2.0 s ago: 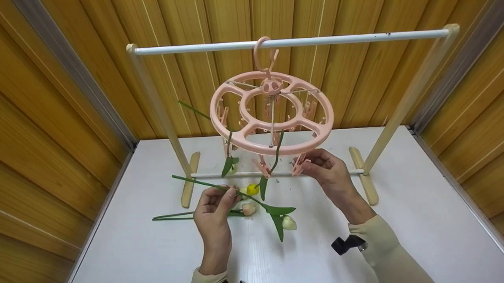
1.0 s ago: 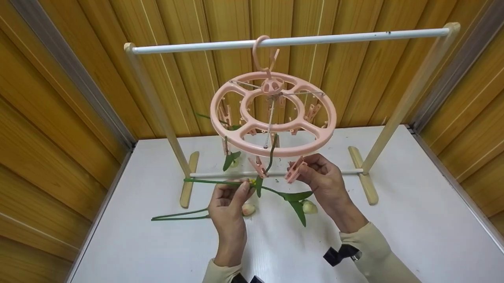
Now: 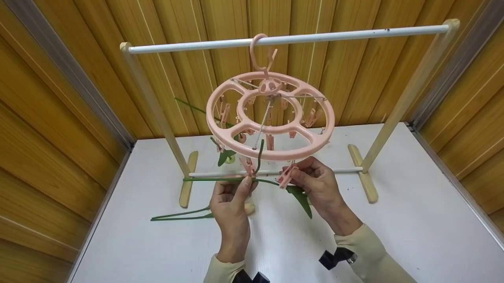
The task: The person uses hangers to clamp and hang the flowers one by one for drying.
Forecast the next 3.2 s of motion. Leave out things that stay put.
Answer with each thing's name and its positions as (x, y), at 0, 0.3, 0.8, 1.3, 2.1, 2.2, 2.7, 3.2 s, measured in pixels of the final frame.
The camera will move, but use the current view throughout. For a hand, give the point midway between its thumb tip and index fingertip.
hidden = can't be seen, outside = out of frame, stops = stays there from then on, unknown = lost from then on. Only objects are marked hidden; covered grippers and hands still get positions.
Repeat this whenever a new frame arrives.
white tulip with broad leaves: (269, 182) (268, 181) (268, 181) (267, 181) (255, 178) (253, 177) (247, 176) (244, 175)
left hand: (249, 177) (249, 177) (249, 177) (249, 177) (237, 178) (235, 178) (229, 177) (225, 175)
right hand: (297, 172) (296, 172) (295, 172) (291, 173) (301, 169) (304, 168) (320, 158) (317, 153)

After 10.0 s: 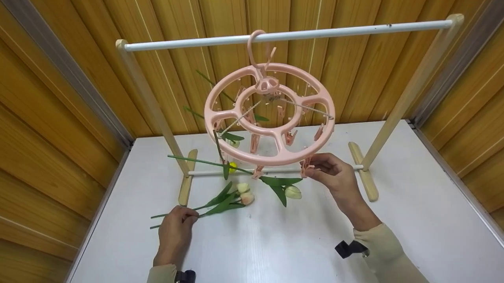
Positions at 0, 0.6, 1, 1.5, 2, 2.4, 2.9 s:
peach tulip: (209, 213) (208, 208) (206, 201) (198, 202) (196, 201) (199, 200) (200, 198)
left hand: (200, 220) (196, 206) (192, 204) (180, 205) (177, 199) (181, 197) (184, 193)

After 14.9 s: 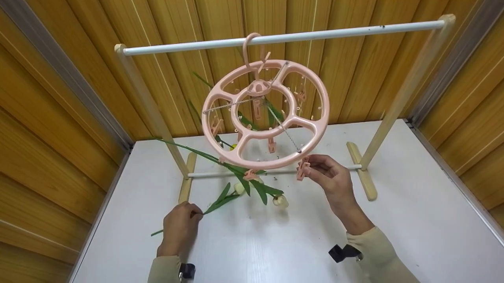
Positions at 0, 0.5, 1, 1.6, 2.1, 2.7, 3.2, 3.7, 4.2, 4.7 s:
white tulip with narrow leaves: (207, 211) (204, 212) (206, 216) (214, 222) (218, 226) (228, 221) (246, 215) (264, 207) (270, 201) (265, 199)
left hand: (205, 219) (206, 218) (208, 221) (217, 225) (222, 228) (238, 222) (255, 213) (267, 205) (270, 202) (270, 201)
right hand: (309, 167) (308, 167) (308, 167) (308, 167) (308, 167) (305, 169) (301, 172) (298, 175) (295, 178) (295, 177)

